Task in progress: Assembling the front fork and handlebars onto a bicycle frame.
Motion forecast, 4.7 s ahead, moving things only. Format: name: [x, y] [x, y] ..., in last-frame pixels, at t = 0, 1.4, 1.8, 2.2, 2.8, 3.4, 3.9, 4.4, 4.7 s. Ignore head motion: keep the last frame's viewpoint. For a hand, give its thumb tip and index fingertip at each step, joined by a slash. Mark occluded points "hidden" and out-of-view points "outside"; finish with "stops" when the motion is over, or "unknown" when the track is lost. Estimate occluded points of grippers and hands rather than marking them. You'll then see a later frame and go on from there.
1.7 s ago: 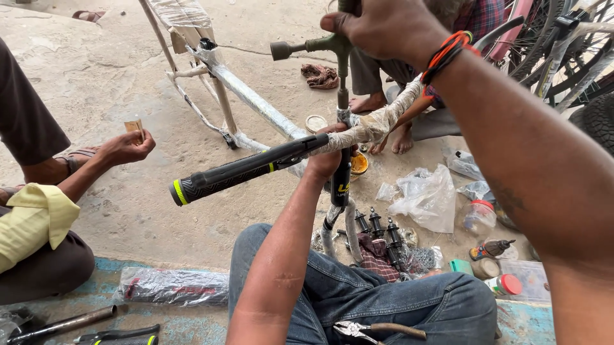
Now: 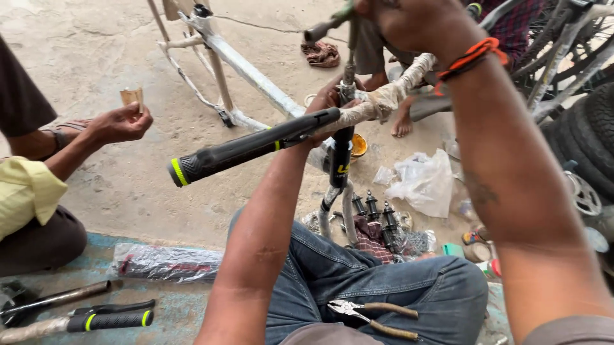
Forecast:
white bicycle frame with fork and handlebar: [271, 94] [258, 87] [261, 89] [259, 81] [258, 82] [254, 78] [317, 89] [343, 84] [334, 79]
green cross socket wrench: hidden [353, 10] [341, 19] outside outside outside hidden hidden hidden
left hand: [362, 103]/[363, 83] [349, 110]/[350, 102] [348, 102]/[346, 97] [349, 98]/[349, 89] [343, 98]/[344, 85] [343, 101]/[343, 85] [286, 199]/[257, 109] [300, 139]/[317, 111] [319, 143]/[332, 140]

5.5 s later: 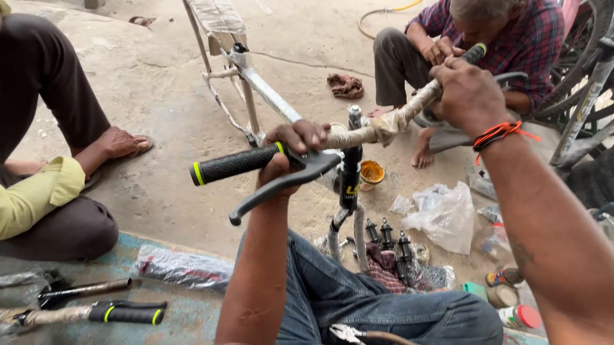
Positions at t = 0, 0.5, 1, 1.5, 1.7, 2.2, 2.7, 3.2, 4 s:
white bicycle frame with fork and handlebar: [283, 108] [325, 119] [314, 105] [372, 144] [386, 159] [392, 172] [396, 173] [416, 183] [418, 187]
maroon checked cloth: [382, 268] [382, 268] [382, 268] [490, 264] [486, 262] [478, 255] [469, 249] [477, 241] [477, 241]
left hand: [276, 168]/[298, 157] [246, 157]/[292, 112] [379, 92]/[383, 108] [520, 131]/[510, 135] [558, 170]/[537, 166] [385, 159]/[371, 115] [298, 128]/[300, 121] [313, 159]/[314, 144] [321, 163]/[306, 156]
right hand: [433, 100]/[431, 72] [380, 237]/[401, 222] [336, 237]/[341, 226] [458, 223]/[464, 218] [469, 220]/[482, 212] [468, 228]/[473, 227] [479, 231]/[481, 233] [436, 244]/[451, 251] [346, 245]/[344, 245]

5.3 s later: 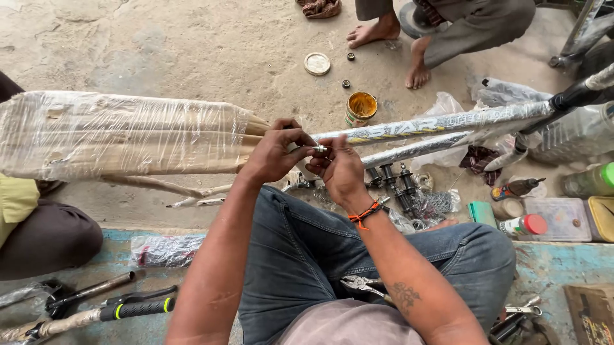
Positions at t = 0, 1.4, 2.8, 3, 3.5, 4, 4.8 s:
small silver bolt with nut: [319, 149] [315, 151] [289, 121] [288, 122] [290, 126] [294, 128] [292, 148]
left hand: [312, 153]/[311, 145] [312, 153]/[313, 148] [286, 148]/[276, 129] [285, 146]/[277, 129] [286, 146]/[276, 128] [287, 146]/[290, 117] [290, 136]/[292, 121]
right hand: [342, 138]/[323, 143] [324, 147]/[319, 153] [291, 107]/[292, 104] [288, 110]/[290, 107] [286, 115]/[289, 115] [299, 121]/[298, 122] [302, 154]/[308, 143]

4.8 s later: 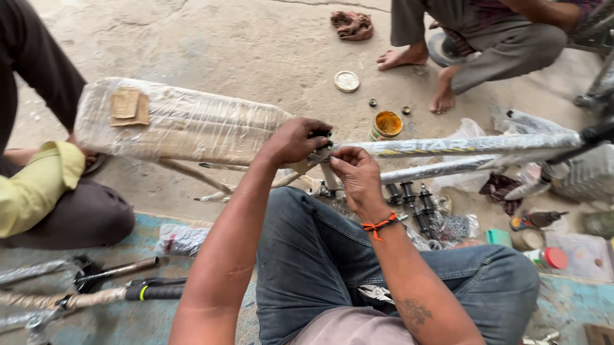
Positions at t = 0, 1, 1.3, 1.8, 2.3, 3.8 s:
white bicycle frame with fork and handlebar: [451, 146] [457, 146] [457, 145] [458, 146] [456, 145] [428, 154]
left hand: [326, 142]/[329, 128] [322, 150]/[329, 129] [323, 149]/[329, 129] [321, 142]/[328, 129] [324, 141]/[330, 129] [325, 161]/[324, 137]
right hand: [335, 159]/[342, 150] [328, 153]/[332, 149] [330, 152]/[334, 150] [327, 150]/[328, 151] [330, 162]/[329, 162] [120, 140]/[93, 107]

